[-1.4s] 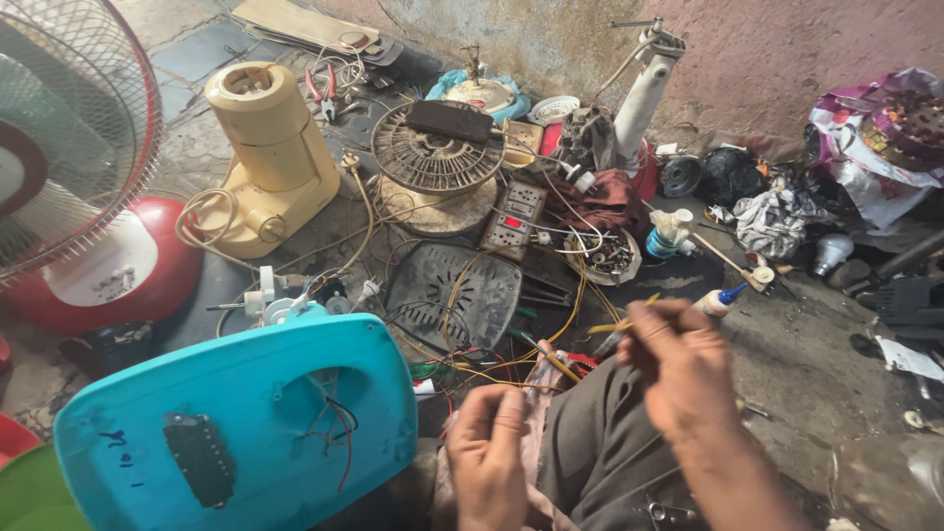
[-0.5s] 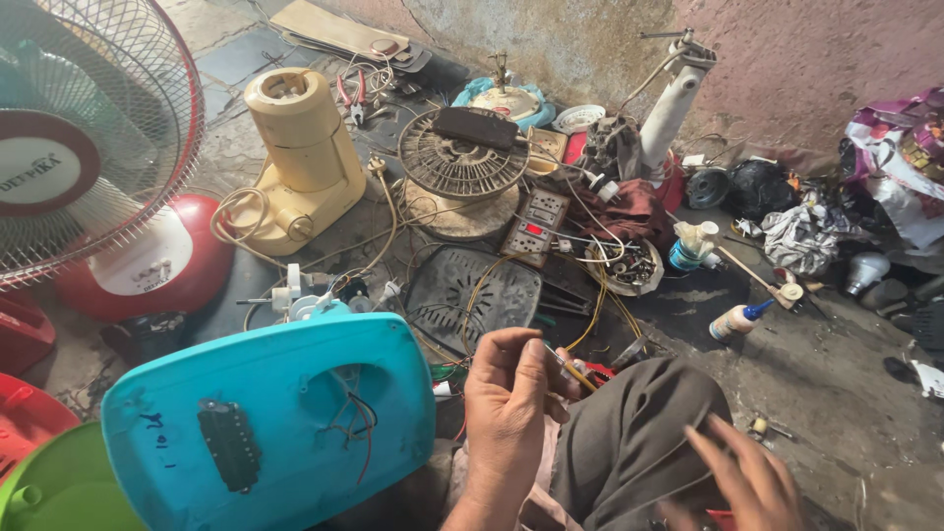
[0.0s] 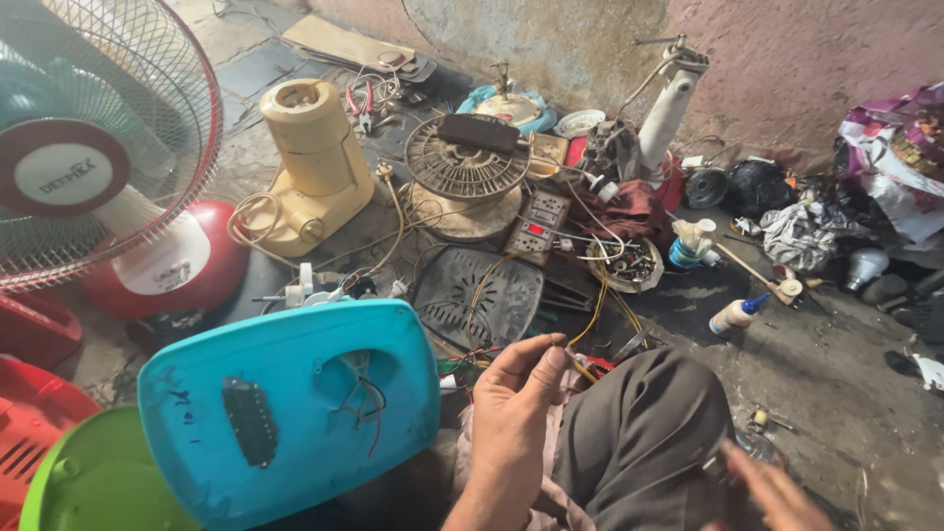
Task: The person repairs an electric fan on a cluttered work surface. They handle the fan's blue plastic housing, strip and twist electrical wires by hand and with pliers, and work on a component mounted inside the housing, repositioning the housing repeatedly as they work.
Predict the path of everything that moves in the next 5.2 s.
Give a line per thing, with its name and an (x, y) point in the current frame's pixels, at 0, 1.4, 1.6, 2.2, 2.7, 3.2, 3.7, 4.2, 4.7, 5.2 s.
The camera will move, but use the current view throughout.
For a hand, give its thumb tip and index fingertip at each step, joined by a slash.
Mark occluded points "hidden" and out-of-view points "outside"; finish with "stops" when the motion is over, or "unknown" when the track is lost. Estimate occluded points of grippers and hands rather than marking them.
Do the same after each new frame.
short yellow wire: (568, 348) (576, 368) (573, 370) (556, 365) (557, 364) (584, 390) (542, 381) (564, 378) stops
red-handled wire stripper pliers: (720, 469) (591, 412) (589, 417) (587, 416) (595, 412) (637, 440) (616, 428) (591, 434) (595, 426) (617, 422)
left hand: (556, 351)/(559, 334) (561, 386)/(559, 374) (560, 391)/(557, 380) (549, 394)/(548, 388) (565, 394)/(559, 389) (568, 404)/(560, 402) (533, 407)/(532, 398) (548, 407)/(554, 406) (551, 408)/(556, 404) (563, 406)/(564, 410)
right hand: (725, 503)/(723, 448) (588, 440)/(588, 347) (586, 444)/(584, 355) (585, 442)/(581, 381) (593, 431)/(592, 383) (642, 416)/(623, 389) (607, 460)/(591, 386) (587, 451)/(571, 371) (588, 432)/(587, 386) (612, 461)/(592, 397)

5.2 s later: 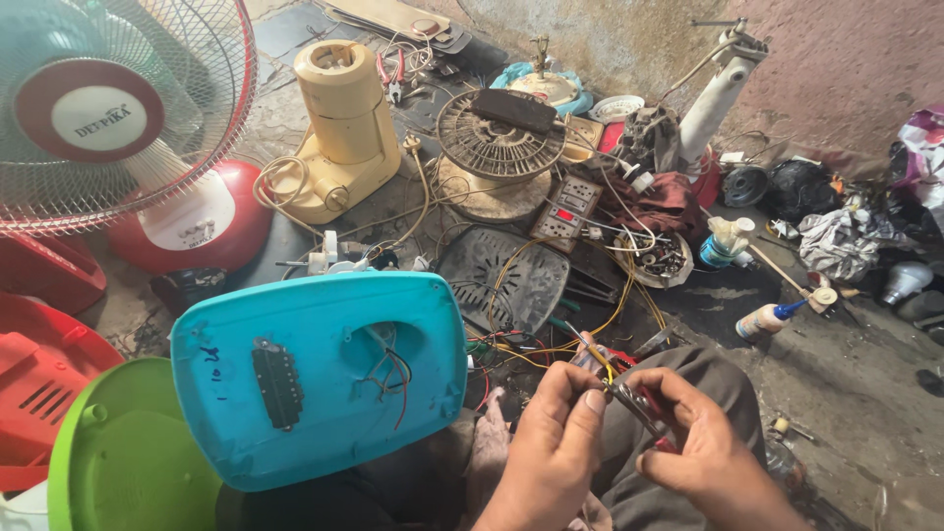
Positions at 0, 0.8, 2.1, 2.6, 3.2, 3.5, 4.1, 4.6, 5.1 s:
short yellow wire: (608, 370) (537, 414) (630, 352) (603, 373) (540, 411) (561, 411) (566, 398) (577, 385) (577, 368)
red-handled wire stripper pliers: (649, 417) (795, 343) (610, 474) stops
left hand: (599, 397)/(599, 400) (527, 423)/(539, 399) (546, 432)/(541, 416) (595, 401)/(594, 405) (526, 440)/(533, 449) (555, 432)/(564, 442) (536, 412)/(551, 439) (567, 415)/(544, 402) (536, 401)/(549, 423)
right hand: (640, 456)/(623, 390) (754, 365)/(781, 323) (647, 328)/(639, 330) (626, 346)/(617, 348) (601, 373)/(586, 363) (580, 395)/(569, 395) (589, 386)/(581, 381) (608, 374)/(600, 368) (607, 359)/(599, 348)

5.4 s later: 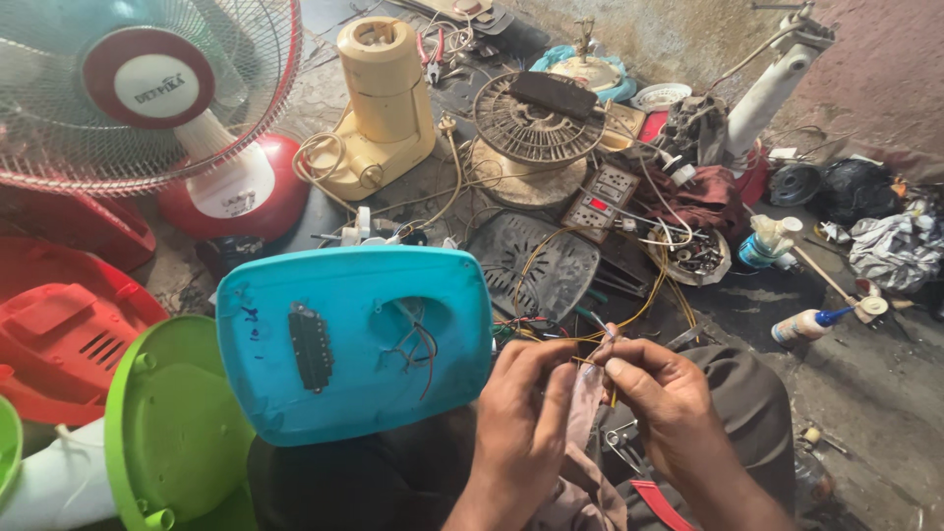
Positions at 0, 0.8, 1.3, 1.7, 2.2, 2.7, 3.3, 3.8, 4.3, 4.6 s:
blue plastic fan base housing: (354, 344) (354, 344) (354, 344) (354, 344) (354, 344) (354, 344) (354, 344) (432, 256) (418, 202) (421, 205)
short yellow wire: (602, 369) (584, 399) (523, 408) (496, 408) (481, 373) (487, 349) (515, 346) (463, 255) (390, 130) (364, 114)
left hand: (565, 372)/(565, 356) (558, 359)/(564, 359) (512, 402)/(506, 401) (482, 398)/(475, 399) (487, 373)/(468, 376) (475, 331)/(459, 359) (174, 350)/(160, 347) (286, 258)/(291, 235) (262, 155)/(263, 140) (299, 133)/(293, 66)
right hand: (621, 368)/(608, 358) (596, 379)/(582, 374) (540, 408)/(528, 402) (508, 414)/(502, 411) (496, 393)/(487, 389) (496, 367)/(485, 356) (539, 354)/(531, 353) (572, 264)/(559, 263) (404, 147)/(401, 133) (380, 137)/(379, 129)

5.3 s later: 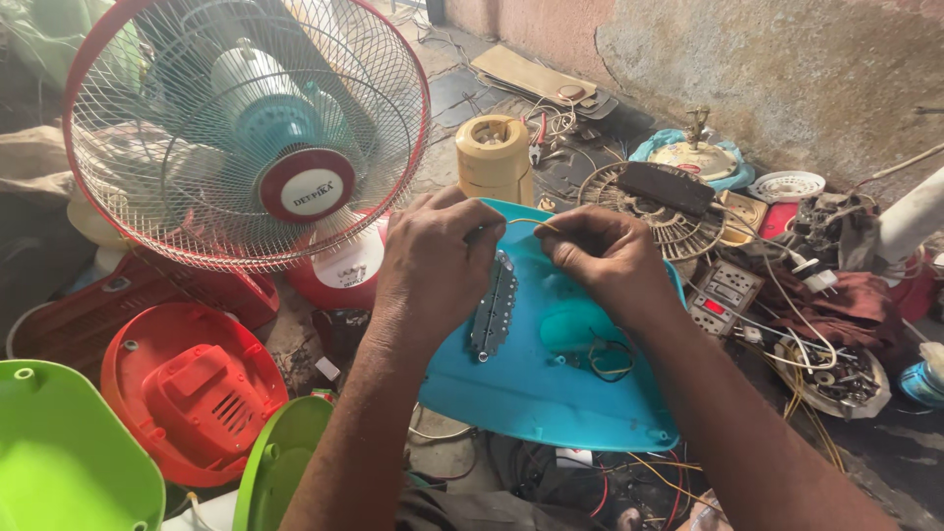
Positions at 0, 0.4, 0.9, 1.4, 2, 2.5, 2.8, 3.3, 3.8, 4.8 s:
short yellow wire: (527, 221) (533, 223) (538, 226) (532, 228) (529, 227) (537, 226) (561, 236) (587, 282) (583, 282) (566, 240)
left hand: (501, 232)/(499, 226) (500, 230)/(497, 223) (505, 229)/(503, 220) (503, 223)/(506, 214) (498, 226)/(501, 219) (501, 228)/(503, 221) (484, 209)/(487, 204) (490, 209)/(492, 199) (489, 210)/(491, 196) (522, 248)/(527, 232)
right hand: (548, 247)/(543, 232) (550, 237)/(557, 236) (547, 241)/(553, 220) (545, 244)/(546, 242) (537, 241)/(539, 237) (551, 222)/(544, 240) (564, 227)/(560, 238) (563, 282)/(575, 292) (559, 282)/(573, 292) (578, 242)/(583, 241)

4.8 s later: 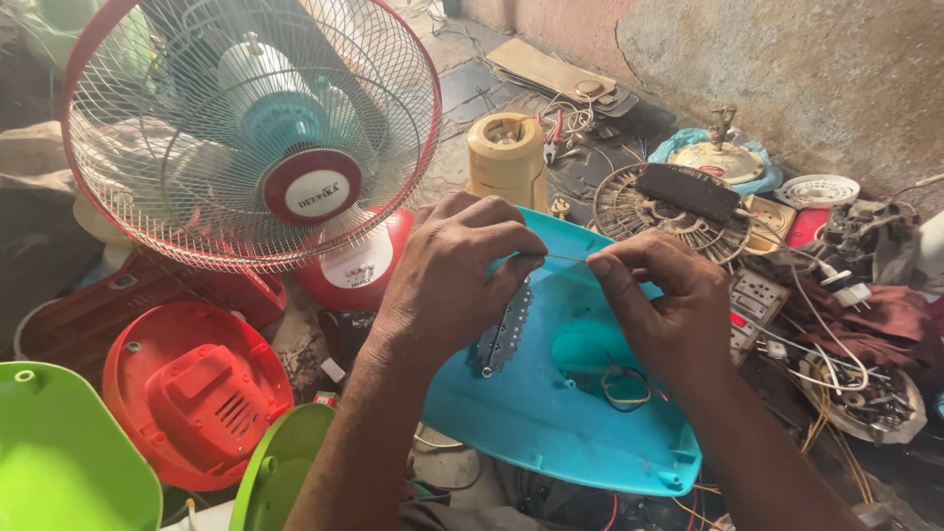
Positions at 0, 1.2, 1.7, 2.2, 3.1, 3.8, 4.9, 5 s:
short yellow wire: (581, 260) (582, 258) (587, 305) (569, 302) (543, 275) stops
left hand: (532, 269)/(538, 252) (524, 257)/(525, 249) (506, 239)/(502, 228) (508, 239)/(503, 230) (534, 296)/(529, 273) (539, 302)/(529, 289) (527, 301)/(525, 291) (528, 301)/(521, 289)
right hand: (594, 262)/(599, 260) (593, 267)/(593, 261) (570, 315)/(579, 311) (567, 311)/(576, 304) (553, 267)/(556, 245) (534, 340)/(535, 302) (555, 346)/(555, 331) (561, 342)/(557, 326)

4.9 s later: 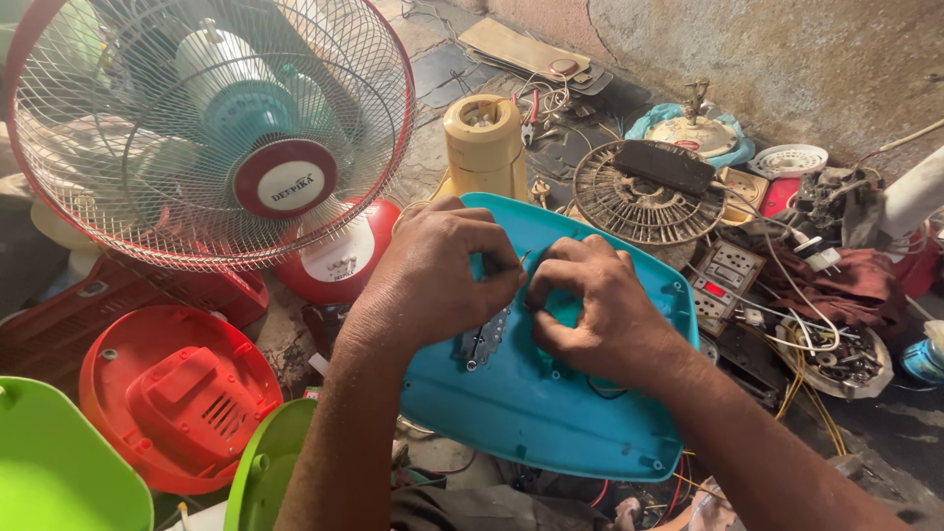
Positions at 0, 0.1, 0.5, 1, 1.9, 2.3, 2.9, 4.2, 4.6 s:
short yellow wire: (527, 263) (527, 262) (526, 264) (524, 271) (520, 267) (523, 262) (566, 264) (549, 296) (529, 247)
left hand: (510, 282)/(508, 272) (512, 282)/(504, 271) (513, 281)/(507, 268) (510, 283)/(507, 268) (510, 281)/(507, 266) (513, 276)/(507, 262) (509, 244)/(507, 232) (509, 250)/(502, 239) (521, 266)/(515, 235)
right hand: (540, 325)/(540, 310) (546, 321)/(541, 305) (543, 322)/(541, 307) (531, 322)/(524, 309) (530, 326)/(525, 313) (546, 324)/(536, 296) (545, 293)/(545, 284) (532, 306)/(534, 292) (527, 262)/(524, 235)

